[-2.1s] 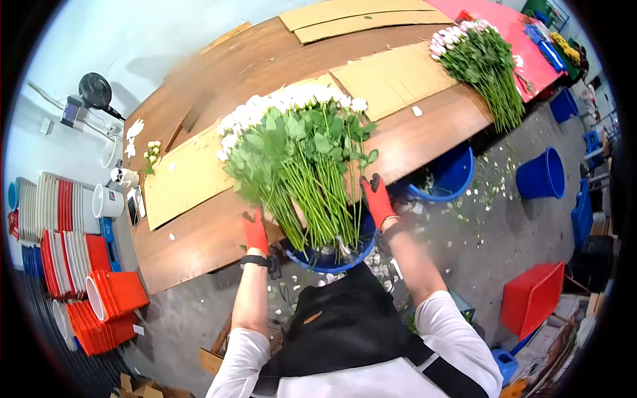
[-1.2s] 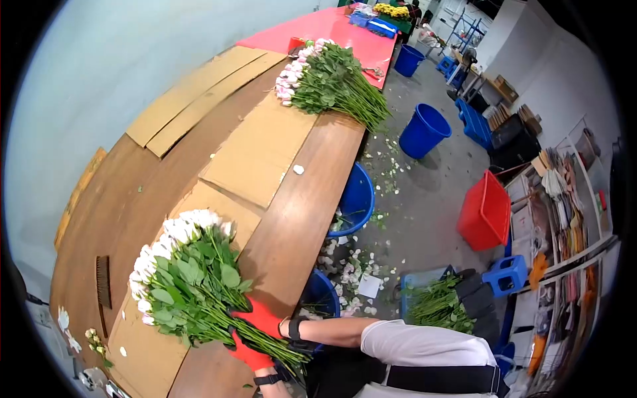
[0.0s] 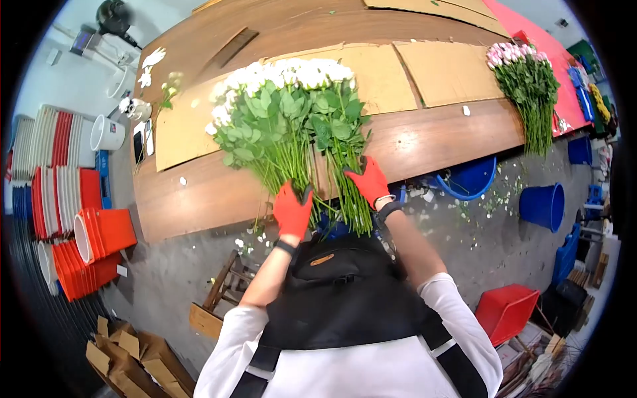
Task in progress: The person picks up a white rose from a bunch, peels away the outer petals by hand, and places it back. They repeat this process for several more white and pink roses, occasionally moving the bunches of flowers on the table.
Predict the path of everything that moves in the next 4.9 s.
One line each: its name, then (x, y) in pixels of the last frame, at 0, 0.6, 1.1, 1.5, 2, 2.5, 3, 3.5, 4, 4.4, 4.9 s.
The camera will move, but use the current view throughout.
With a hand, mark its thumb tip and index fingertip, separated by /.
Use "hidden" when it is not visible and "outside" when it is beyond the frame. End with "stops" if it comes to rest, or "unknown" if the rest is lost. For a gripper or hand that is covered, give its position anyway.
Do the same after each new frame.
large bunch of white roses: (289, 129) (275, 135) (301, 147) stops
pink rose with white outer petals: hidden (345, 115) (345, 125) (354, 130) (339, 142) (336, 168) (339, 173) (327, 165) (351, 188) (374, 201) (383, 201)
left hand: (309, 193)/(289, 180) (299, 179)/(276, 169) (303, 185)/(290, 168) (304, 180)/(292, 168) (311, 143)/(317, 133) (312, 161)/(313, 146) (328, 171)/(324, 152) (306, 153)/(308, 142) (347, 202)/(347, 184) (367, 219)/(372, 202) (372, 218)/(374, 196)
right hand: (351, 171)/(364, 157) (352, 181)/(361, 165) (369, 177)/(377, 164) (379, 182)/(383, 171) (393, 219)/(396, 205) (404, 241)/(402, 225) (413, 244)/(402, 232) (403, 230)/(398, 215) (404, 225)/(411, 196) (396, 220)/(411, 199) (401, 225)/(416, 207)

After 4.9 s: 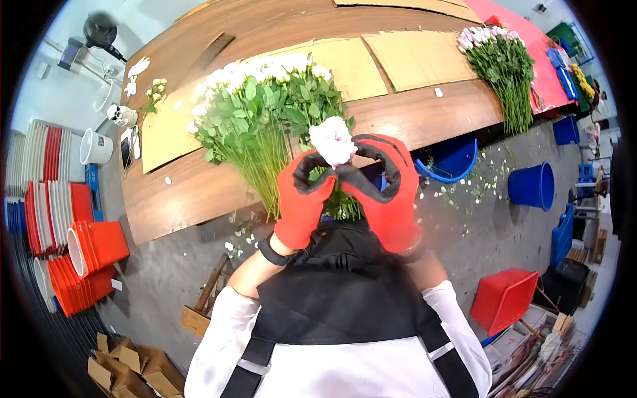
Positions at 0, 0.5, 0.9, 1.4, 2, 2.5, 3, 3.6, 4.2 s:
pink rose with white outer petals: (334, 152) (321, 150) (344, 160) (325, 149) (321, 145) (335, 148) (340, 149) (330, 151) (325, 147)
left hand: (328, 174)/(328, 153) (325, 171)/(319, 152) (332, 178)/(321, 165) (328, 166)/(310, 150) (322, 167)/(306, 154) (330, 169)/(315, 155) (331, 174)/(320, 159) (325, 173)/(326, 150) (324, 167)/(323, 149)
right hand: (354, 172)/(364, 150) (370, 167)/(375, 150) (346, 181)/(357, 155) (364, 160)/(370, 139) (352, 162)/(362, 140) (345, 169)/(360, 157) (340, 170)/(361, 154) (354, 169)/(363, 139) (361, 171)/(372, 146)

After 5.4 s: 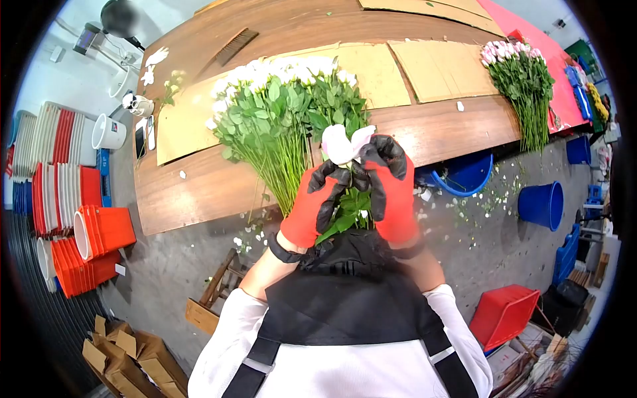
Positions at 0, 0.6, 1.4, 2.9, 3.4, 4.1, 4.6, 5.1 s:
pink rose with white outer petals: (340, 155) (353, 162) (348, 169) (242, 141) (258, 158) (302, 178) (283, 170) (294, 179)
white long-stemmed rose: hidden hidden hidden (332, 113) (299, 140) (345, 160) (335, 153) (346, 165)
left hand: (341, 173)/(351, 169) (347, 183)/(345, 165) (344, 185)/(334, 169) (271, 133)/(279, 125) (295, 157)/(296, 142) (334, 182)/(335, 162) (328, 177)/(331, 161) (338, 185)/(344, 170)
right hand: (365, 157)/(365, 145) (360, 168)/(376, 152) (374, 187)/(385, 168) (379, 182)/(382, 169) (382, 197)/(383, 168) (354, 165)/(365, 148) (399, 172)/(394, 143) (382, 162)/(381, 148)

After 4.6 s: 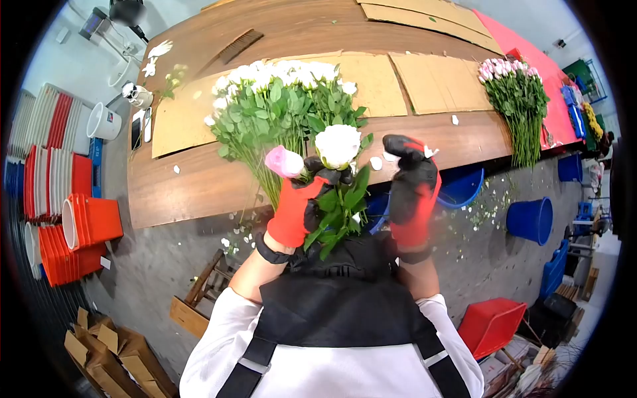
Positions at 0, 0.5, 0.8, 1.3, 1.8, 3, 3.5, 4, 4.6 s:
pink rose with white outer petals: (287, 166) (298, 174) (290, 166) (297, 168) (300, 174) (300, 169) (306, 172) (302, 171) (316, 176)
white long-stemmed rose: (338, 153) (349, 164) (338, 159) (342, 160) (346, 163) (340, 162) (340, 160) (335, 156) (355, 161)
left hand: (330, 175)/(334, 161) (341, 183)/(346, 169) (333, 179)/(323, 162) (341, 184)/(329, 158) (343, 187)/(327, 164) (341, 186)/(329, 167) (340, 183)/(319, 164) (337, 187)/(321, 167) (347, 186)/(336, 168)
right hand: (401, 173)/(397, 146) (384, 163)/(383, 150) (392, 189)/(392, 162) (375, 168)/(371, 157) (359, 181)/(365, 158) (354, 193)/(367, 179) (355, 193)/(371, 165) (363, 189)/(371, 163) (367, 174)/(371, 154)

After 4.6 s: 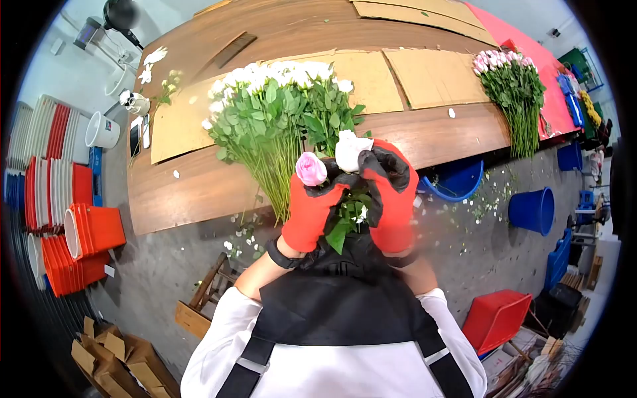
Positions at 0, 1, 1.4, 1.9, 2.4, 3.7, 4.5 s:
pink rose with white outer petals: (312, 172) (313, 170) (317, 172) (310, 167) (316, 165) (241, 152) (220, 149)
white long-stemmed rose: (349, 155) (348, 152) (349, 157) (342, 155) (346, 158) (249, 133) (222, 130)
white long-stemmed rose: hidden hidden hidden hidden hidden (342, 104) (317, 111)
left hand: (344, 181)/(332, 163) (340, 180)/(328, 161) (346, 181)/(331, 162) (345, 179)/(330, 164) (343, 179)/(330, 164) (269, 136)/(282, 132) (242, 132)/(252, 128)
right hand: (362, 167)/(365, 147) (378, 164)/(374, 155) (365, 173)/(374, 150) (391, 173)/(377, 163) (353, 178)/(366, 168) (364, 157)/(371, 147) (376, 200)/(368, 193)

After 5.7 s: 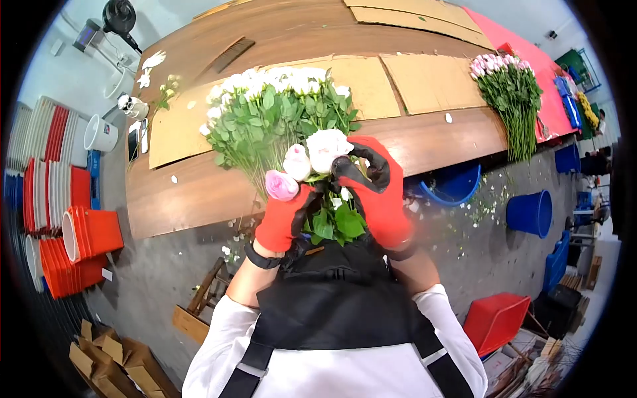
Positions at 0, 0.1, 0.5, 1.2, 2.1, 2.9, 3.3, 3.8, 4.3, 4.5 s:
pink rose with white outer petals: (283, 187) (283, 185) (277, 181) (296, 196) (309, 200) (298, 193) (305, 194) (312, 197) (293, 188) (291, 190)
white long-stemmed rose: (298, 164) (297, 162) (290, 157) (305, 168) (313, 171) (308, 165) (312, 166) (306, 167) (300, 161) (301, 164)
white long-stemmed rose: (329, 154) (330, 153) (322, 151) (337, 157) (343, 161) (336, 158) (340, 159) (333, 158) (328, 150) (327, 156)
left hand: (313, 180)/(314, 163) (312, 181)/(312, 163) (316, 175)/(318, 157) (331, 193)/(329, 171) (338, 195)/(325, 168) (333, 191)/(325, 169) (338, 193)/(323, 168) (331, 187)/(311, 161) (325, 185)/(319, 164) (323, 188)/(318, 166)
right hand: (338, 175)/(345, 143) (337, 176)/(345, 148) (364, 168)/(367, 146) (366, 173)/(364, 158) (349, 191)/(367, 179) (372, 163)/(360, 157) (360, 168)/(362, 150) (345, 185)/(365, 159) (341, 215)/(352, 197) (370, 186)/(367, 163)

